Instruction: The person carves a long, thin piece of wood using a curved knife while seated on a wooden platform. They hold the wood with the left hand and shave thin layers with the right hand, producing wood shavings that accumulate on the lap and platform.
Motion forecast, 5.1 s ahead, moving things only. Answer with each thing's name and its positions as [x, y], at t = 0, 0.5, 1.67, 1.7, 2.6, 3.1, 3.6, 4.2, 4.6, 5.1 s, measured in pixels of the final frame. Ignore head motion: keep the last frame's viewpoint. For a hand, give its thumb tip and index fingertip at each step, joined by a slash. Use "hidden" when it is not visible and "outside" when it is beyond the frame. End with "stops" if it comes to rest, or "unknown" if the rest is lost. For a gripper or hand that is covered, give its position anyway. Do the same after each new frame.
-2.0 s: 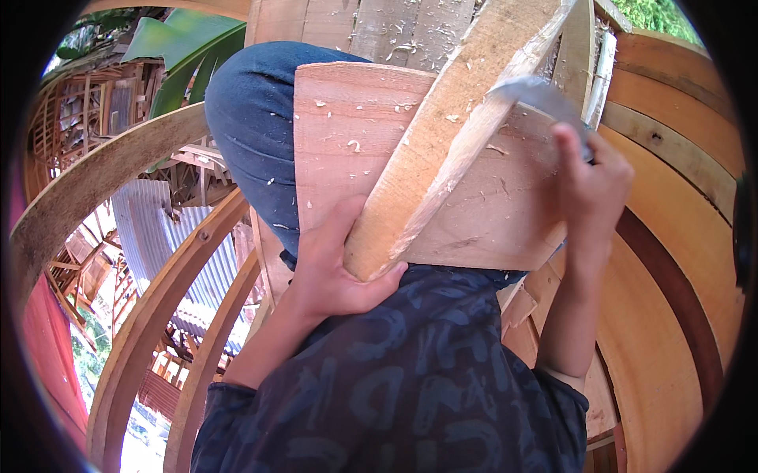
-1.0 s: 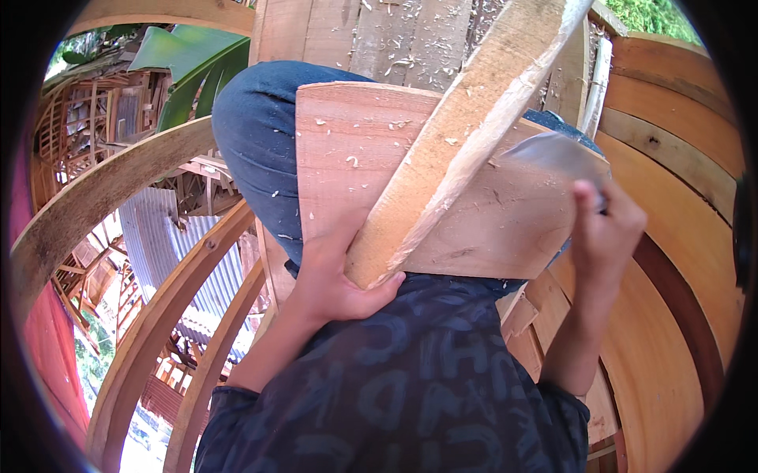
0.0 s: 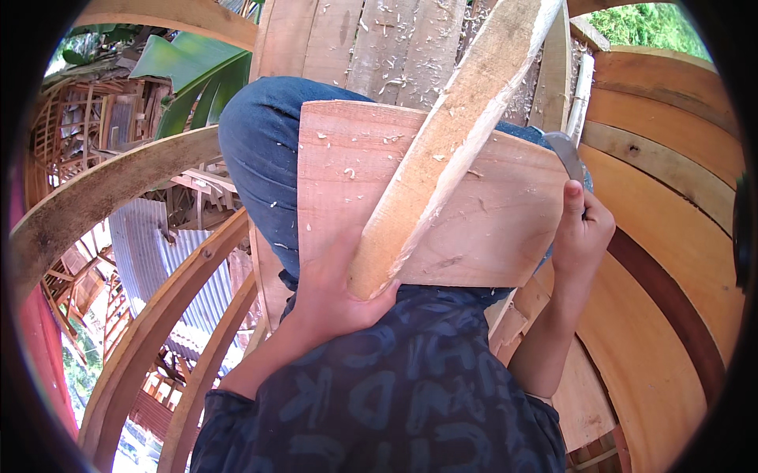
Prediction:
curved knife: [570, 160] [493, 212] [506, 196] [512, 189] [491, 199] [518, 151] [464, 190] [503, 137] [491, 162] [494, 142]
long thin piece of wood: [467, 118] [476, 139] [485, 153] [488, 151] [501, 124] [494, 108] [500, 104] [495, 82] stops
left hand: [392, 284]/[370, 229] [386, 296]/[360, 244] [405, 301]/[377, 222] [409, 299]/[381, 219] [411, 294]/[387, 220] [410, 285]/[378, 215] [411, 272]/[381, 209] [410, 263]/[381, 203] stops
right hand: [564, 176]/[565, 199] [490, 236]/[531, 255] [503, 216]/[554, 234] [509, 210]/[558, 229] [501, 219]/[546, 236] [510, 185]/[548, 204] [470, 209]/[513, 217] [501, 165]/[532, 183] [492, 180]/[525, 196] [498, 166]/[530, 184]

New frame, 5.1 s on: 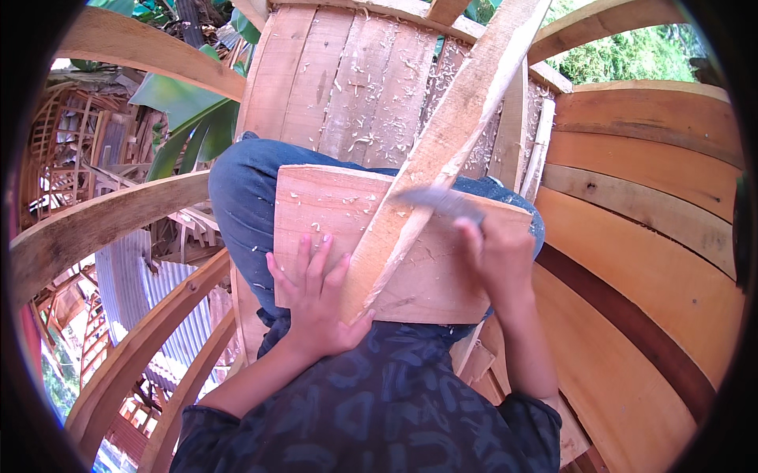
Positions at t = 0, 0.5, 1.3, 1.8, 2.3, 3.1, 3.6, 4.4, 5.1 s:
curved knife: [448, 202] [452, 201] [419, 219] [430, 229] [489, 178] [482, 191] [425, 248] [503, 271] [637, 169]
long thin piece of wood: [447, 144] [454, 141] [455, 142] [446, 157] [444, 158] [437, 174] [437, 181] [445, 205] [448, 206]
left hand: [369, 312]/[346, 257] [372, 304]/[350, 251] [373, 300]/[355, 246] [370, 315]/[349, 260] [372, 308]/[353, 253] [371, 320]/[350, 271] [373, 327]/[347, 277] [373, 346]/[345, 292] [377, 345]/[353, 292]
right hand: [450, 225]/[483, 240] [447, 222]/[476, 240] [428, 231]/[461, 236] [434, 249]/[476, 261] [493, 192]/[526, 222] [482, 212]/[512, 238] [423, 267]/[472, 278] [487, 293]/[525, 305] [627, 184]/[621, 233]

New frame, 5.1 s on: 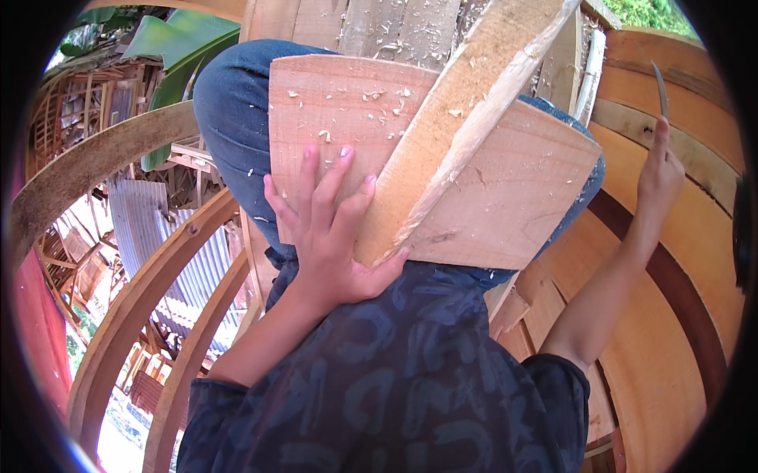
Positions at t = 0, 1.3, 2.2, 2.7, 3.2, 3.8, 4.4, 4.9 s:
curved knife: [662, 98] [469, 170] [587, 88] [485, 124] [614, 88] [470, 124] [479, 118] [493, 109]
long thin piece of wood: [471, 97] [466, 103] [469, 81] [473, 67] [476, 55] [482, 55] [478, 60] [473, 54]
right hand: [653, 109]/[648, 162] [473, 202]/[532, 224] [587, 115]/[596, 161] [489, 145]/[529, 170] [615, 110]/[614, 149] [471, 144]/[512, 165] [477, 147]/[514, 170] [488, 140]/[519, 167]

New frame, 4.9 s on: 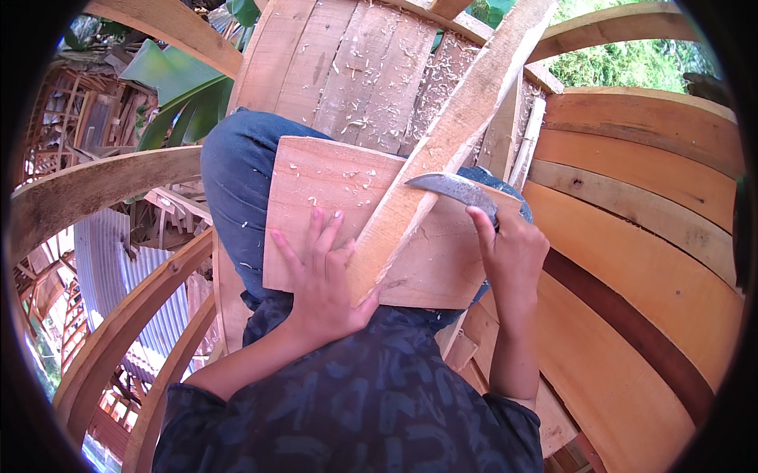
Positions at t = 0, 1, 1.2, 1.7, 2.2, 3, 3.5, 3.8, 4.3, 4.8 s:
curved knife: [463, 190] [417, 237] [438, 217] [420, 224] [566, 165] [438, 193] [431, 216] [435, 190] [454, 171] [421, 191]
long thin piece of wood: [450, 137] [434, 147] [435, 143] [435, 144] [440, 142] [433, 139] [428, 137] [433, 131] [435, 136] [438, 130]
right hand: [457, 220]/[484, 244] [415, 252]/[451, 263] [434, 227]/[475, 239] [423, 241]/[463, 253] [554, 176]/[550, 212] [452, 195]/[482, 218] [431, 232]/[460, 246] [430, 207]/[473, 216] [447, 183]/[488, 201] [420, 209]/[449, 226]

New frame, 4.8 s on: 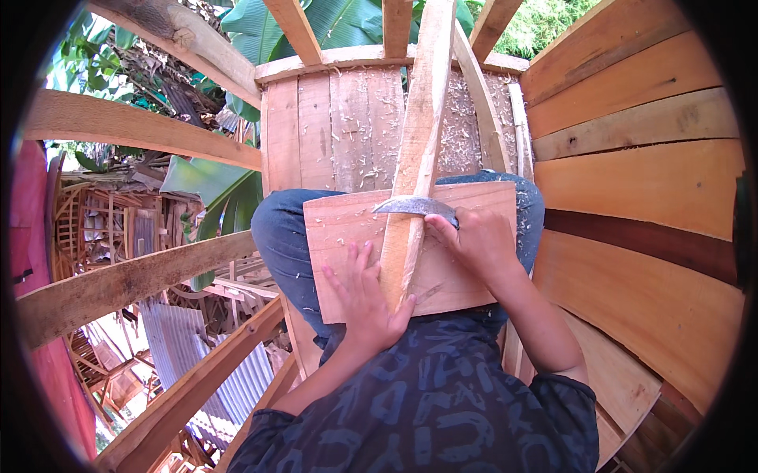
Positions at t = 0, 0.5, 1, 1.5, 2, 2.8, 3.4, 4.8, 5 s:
curved knife: [426, 207] [443, 179] [439, 189] [430, 208] [444, 180] [445, 187] [446, 180] [446, 173] [447, 166]
right hand: [428, 221]/[464, 227] [447, 193]/[479, 205] [438, 210]/[473, 217] [437, 217]/[473, 225] [445, 199]/[477, 211] [454, 193]/[484, 209] [456, 191]/[494, 203] [447, 197]/[491, 207] [456, 177]/[498, 189]

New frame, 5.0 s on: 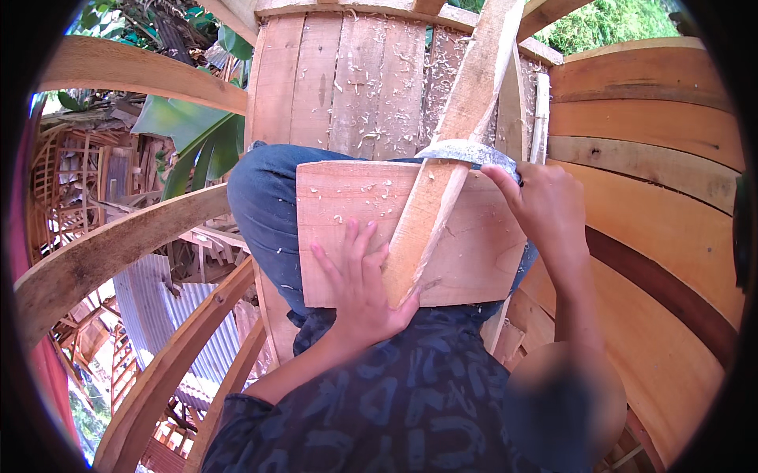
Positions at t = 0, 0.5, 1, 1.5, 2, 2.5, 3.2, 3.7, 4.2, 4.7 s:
curved knife: [476, 153] [437, 213] [496, 146] [448, 213] [491, 146] [460, 180] [501, 136] [475, 177] [459, 211] [512, 130]
long thin piece of wood: [457, 132] [467, 137] [467, 136] [471, 140] [464, 140] [463, 147] stops
left hand: [414, 291]/[386, 249] [418, 289]/[389, 246] [419, 293]/[391, 249] [418, 292]/[391, 251] [418, 294]/[390, 252] [418, 294]/[391, 254] [425, 297]/[400, 255] [424, 296]/[400, 254] [423, 301]/[402, 262] [423, 303]/[402, 262]
right hand: [487, 169]/[524, 190] [458, 212]/[500, 223] [502, 168]/[536, 191] [459, 226]/[496, 226] [497, 163]/[522, 188] [474, 192]/[508, 204] [509, 153]/[533, 173] [487, 193]/[518, 200] [472, 226]/[504, 221] [505, 161]/[528, 181]

